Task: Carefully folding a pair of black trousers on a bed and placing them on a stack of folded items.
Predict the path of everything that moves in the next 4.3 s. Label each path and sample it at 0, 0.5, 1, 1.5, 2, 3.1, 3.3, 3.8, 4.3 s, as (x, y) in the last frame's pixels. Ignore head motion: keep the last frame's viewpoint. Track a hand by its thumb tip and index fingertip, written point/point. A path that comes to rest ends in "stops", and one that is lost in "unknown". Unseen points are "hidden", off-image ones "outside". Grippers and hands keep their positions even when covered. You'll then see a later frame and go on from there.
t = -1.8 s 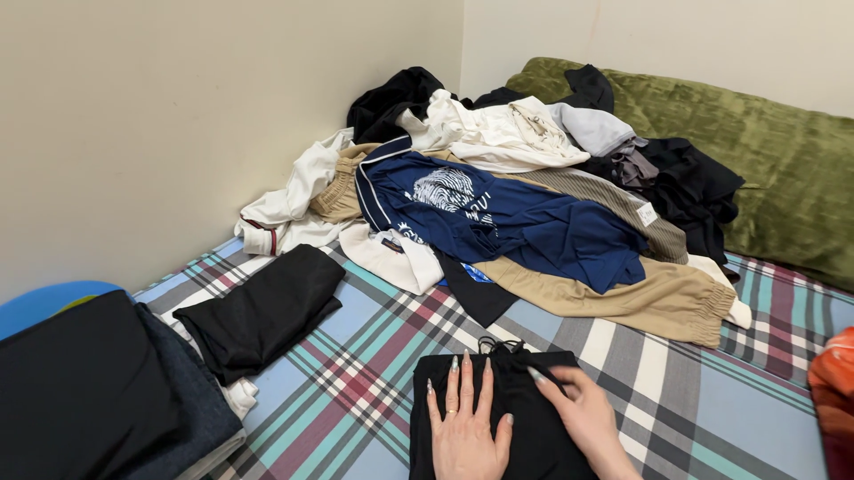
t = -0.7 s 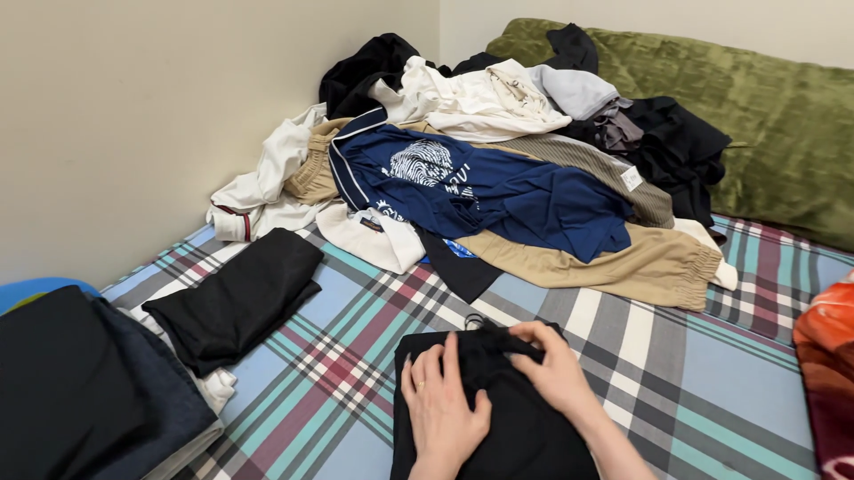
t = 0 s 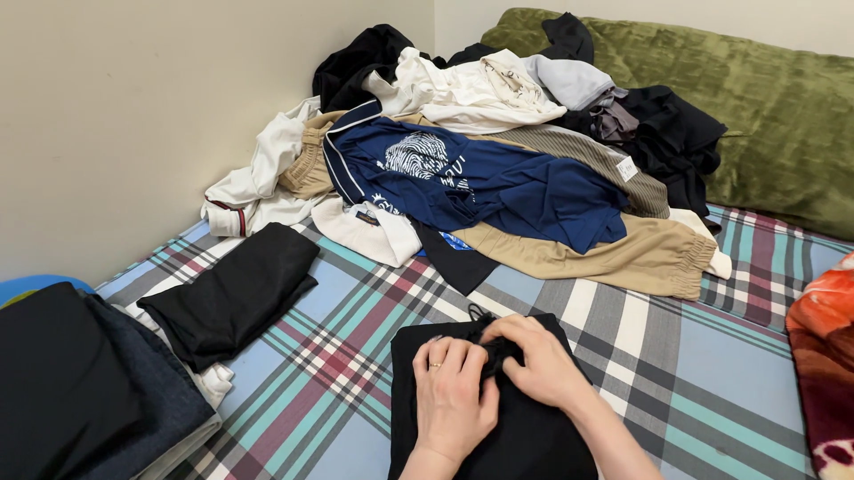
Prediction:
left hand: (488, 376)/(483, 365) (472, 370)/(472, 292) (476, 373)/(480, 327) (484, 327)/(484, 324) (460, 323)/(474, 330) (472, 340)/(463, 328) (469, 338)/(463, 305) (473, 325)/(470, 323) (474, 325)/(435, 314)
right hand: (517, 365)/(485, 344) (505, 374)/(500, 357) (512, 367)/(502, 348) (515, 364)/(503, 340) (517, 361)/(505, 339) (514, 344)/(520, 306) (508, 339)/(512, 317) (511, 326)/(510, 315) (514, 327)/(524, 322)

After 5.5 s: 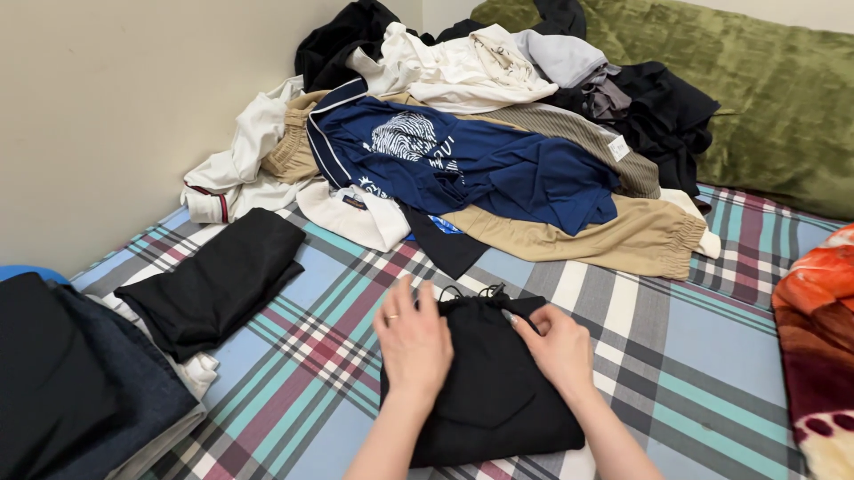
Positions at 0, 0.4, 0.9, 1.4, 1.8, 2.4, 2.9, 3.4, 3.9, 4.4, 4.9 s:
left hand: (437, 320)/(424, 286) (474, 365)/(463, 326) (475, 365)/(454, 312) (458, 347)/(436, 310) (521, 388)/(480, 332) (529, 406)/(480, 326) (533, 406)/(464, 317) (464, 342)/(428, 306) (400, 316)/(403, 323) (423, 320)/(428, 304) (431, 320)/(427, 318)
right hand: (516, 319)/(532, 329) (465, 361)/(465, 323) (484, 372)/(495, 321) (530, 359)/(521, 326) (576, 359)/(566, 354) (530, 329)/(534, 344) (494, 306)/(506, 318) (514, 302)/(519, 322) (533, 291)/(542, 323) (518, 297)/(523, 272) (468, 323)/(479, 305)

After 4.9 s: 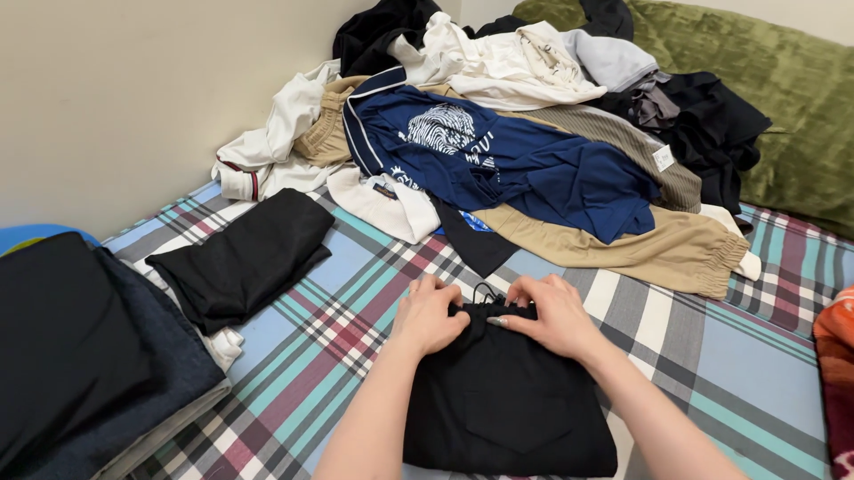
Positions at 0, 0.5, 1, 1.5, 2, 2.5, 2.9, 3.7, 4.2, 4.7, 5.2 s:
left hand: (463, 314)/(458, 312) (447, 308)/(446, 307) (462, 312)/(466, 300) (467, 326)/(450, 311) (453, 331)/(456, 314) (453, 309)/(440, 328) (464, 327)/(468, 321) (465, 312)/(449, 288) (504, 352)/(501, 309) (510, 364)/(499, 309) (486, 362)/(475, 311)
right hand: (501, 321)/(512, 303) (515, 312)/(526, 298) (528, 326)/(528, 303) (540, 327)/(543, 312) (512, 325)/(504, 306) (498, 336)/(487, 318) (500, 338)/(490, 315) (519, 327)/(537, 300) (552, 331)/(565, 331) (531, 328)/(551, 297) (501, 345)/(521, 302)

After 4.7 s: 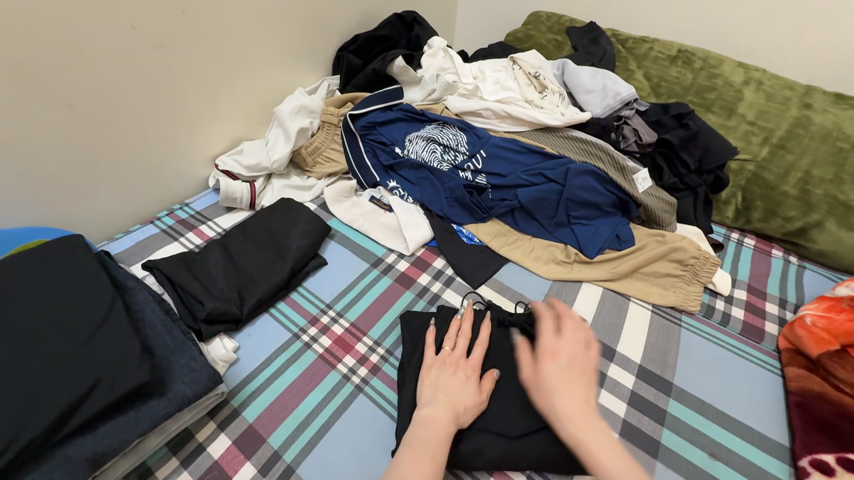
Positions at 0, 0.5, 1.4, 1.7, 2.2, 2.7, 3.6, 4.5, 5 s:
folded black drawstring trousers: (492, 388) (492, 388) (499, 386) (491, 283) (463, 365) (449, 358) (407, 380) (90, 302) (58, 335)
left hand: (498, 369)/(488, 316) (475, 367)/(465, 317) (440, 338)/(415, 344) (436, 276)/(424, 262) (356, 375)/(394, 380) (442, 351)/(422, 310) (339, 353)/(339, 346) outside outside
right hand: (518, 334)/(537, 305) (489, 351)/(508, 310) (541, 346)/(540, 353) (551, 297)/(561, 270) (591, 406)/(547, 388) (482, 350)/(498, 309) (466, 381)/(453, 379) (180, 270)/(220, 246) (138, 272)/(178, 247)

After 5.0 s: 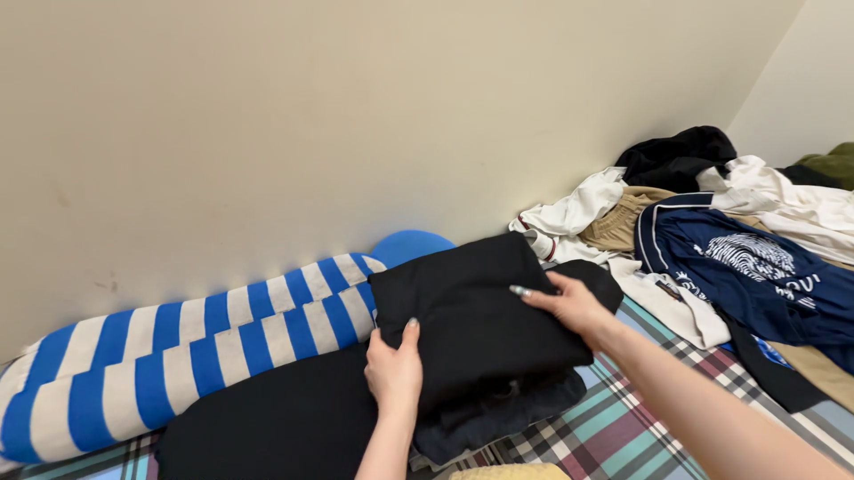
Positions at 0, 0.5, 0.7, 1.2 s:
left hand: (417, 317)/(391, 322) (441, 300)/(403, 247) (464, 293)/(456, 251) (469, 306)/(454, 264)
right hand: (519, 287)/(529, 274) (499, 267)/(506, 224) (466, 282)/(475, 245) (473, 298)/(478, 263)

